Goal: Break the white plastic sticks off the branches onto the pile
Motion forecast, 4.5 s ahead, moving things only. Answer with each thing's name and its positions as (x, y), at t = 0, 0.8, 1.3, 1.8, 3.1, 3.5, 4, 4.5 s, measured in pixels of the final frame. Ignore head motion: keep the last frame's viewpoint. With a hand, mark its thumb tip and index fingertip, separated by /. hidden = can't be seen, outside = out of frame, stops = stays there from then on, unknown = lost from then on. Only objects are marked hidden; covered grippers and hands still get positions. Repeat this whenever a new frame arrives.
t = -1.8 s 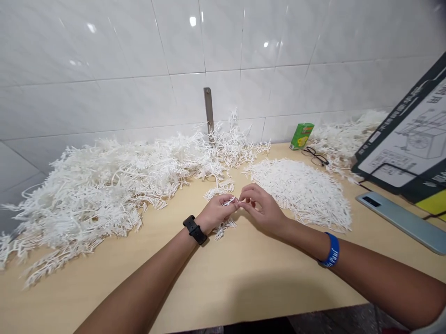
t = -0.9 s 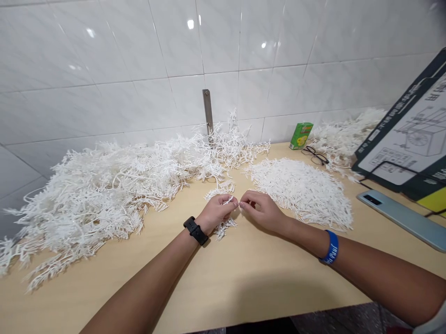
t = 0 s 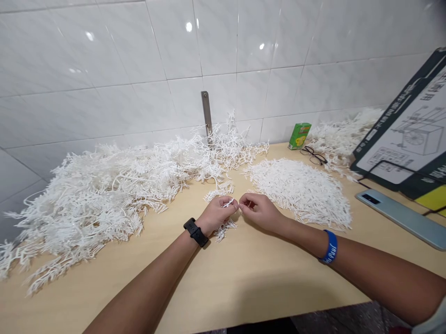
white plastic branch with sticks: (225, 216) (225, 216) (225, 216) (223, 217) (234, 200) (235, 202) (235, 207) (233, 207)
left hand: (244, 204)/(236, 211) (242, 202)/(233, 207) (243, 204)/(236, 209) (238, 200)/(232, 204) (228, 191)/(226, 189) (237, 199)/(236, 193) (238, 202)/(237, 200) (239, 198)/(237, 198)
right hand: (241, 206)/(242, 211) (242, 207)/(235, 205) (240, 204)/(240, 207) (253, 190)/(249, 190) (239, 202)/(241, 207) (239, 200)/(243, 210) (238, 200)/(247, 213) (239, 202)/(242, 213)

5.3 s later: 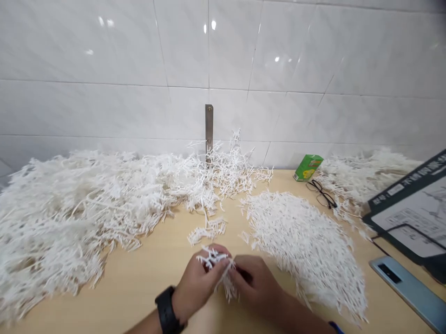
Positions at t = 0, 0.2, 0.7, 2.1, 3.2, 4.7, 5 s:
white plastic branch with sticks: (222, 267) (219, 264) (217, 261) (226, 253) (230, 250) (238, 251) (238, 259)
left hand: (228, 258)/(228, 257) (228, 258)/(228, 259) (226, 253)/(225, 247) (237, 242)/(234, 237) (238, 247)/(234, 239) (250, 260)/(246, 263) (251, 268)/(243, 272)
right hand: (227, 271)/(241, 284) (226, 274)/(233, 283) (225, 260)/(236, 274) (232, 253)/(236, 272) (243, 247)/(239, 248) (259, 258)/(252, 256) (257, 265)/(245, 265)

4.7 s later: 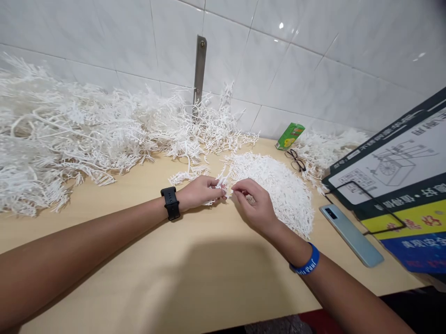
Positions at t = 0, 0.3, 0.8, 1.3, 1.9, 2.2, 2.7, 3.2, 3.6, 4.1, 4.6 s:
white plastic branch with sticks: (219, 188) (219, 193) (219, 195) (220, 197) (216, 194) (215, 193) (215, 192) (215, 197) (215, 196) (220, 196) (218, 196)
left hand: (229, 194)/(225, 198) (230, 199)/(222, 203) (231, 201)/(224, 204) (234, 202)/(225, 205) (232, 193)/(224, 202) (231, 194)/(224, 200) (231, 195)/(223, 201) (233, 200)/(225, 207) (233, 200)/(223, 205) stops
right hand: (238, 193)/(232, 192) (235, 198)/(225, 197) (232, 200)/(228, 200) (231, 195)/(233, 205) (234, 199)/(224, 194) (232, 199)/(224, 189) (232, 198)/(224, 191) (231, 200)/(224, 190) (230, 204)/(223, 199) (235, 192)/(233, 192) (230, 197)/(230, 201)

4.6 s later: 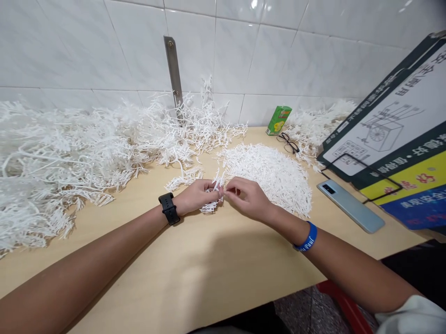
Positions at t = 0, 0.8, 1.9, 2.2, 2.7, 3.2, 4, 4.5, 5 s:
left hand: (229, 195)/(223, 200) (229, 199)/(222, 202) (225, 191)/(217, 200) (229, 191)/(218, 199) (227, 190)/(216, 197) (223, 183)/(216, 189) (224, 195)/(221, 194) (224, 192)/(219, 195) (227, 195)/(220, 198)
right hand: (225, 193)/(226, 197) (224, 199)/(223, 197) (225, 194)/(220, 193) (228, 194)/(223, 198) (225, 192)/(223, 198) (231, 185)/(229, 193) (225, 194)/(225, 195) (229, 193)/(218, 191) (227, 196)/(217, 194)

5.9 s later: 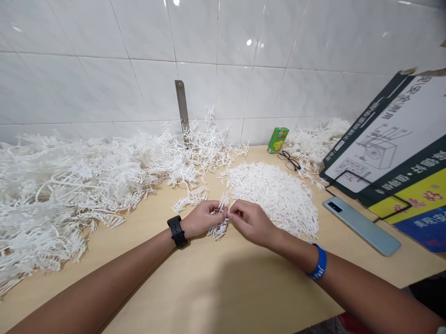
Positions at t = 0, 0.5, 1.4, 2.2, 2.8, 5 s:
white plastic branch with sticks: (220, 222) (218, 219) (218, 221) (219, 223) (219, 223) (204, 207)
left hand: (231, 215)/(226, 219) (231, 213)/(223, 217) (230, 216)/(222, 220) (233, 221)/(223, 221) (231, 217)/(225, 219) (213, 194)/(212, 198)
right hand: (229, 214)/(232, 219) (234, 215)/(224, 213) (232, 218)/(223, 215) (232, 220)/(225, 219) (232, 218)/(233, 218) unknown

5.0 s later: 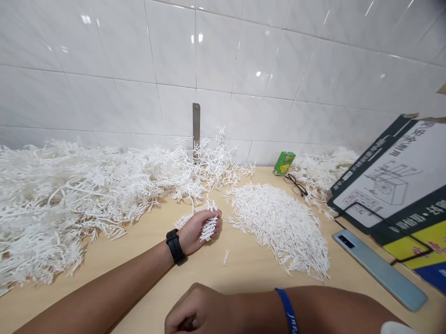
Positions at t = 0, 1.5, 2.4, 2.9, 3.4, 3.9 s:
white plastic branch with sticks: (209, 226) (205, 224) (208, 220) (203, 216) stops
left hand: (219, 214)/(218, 218) (215, 214)/(212, 216) (216, 220)/(213, 214) (215, 217)/(210, 223) stops

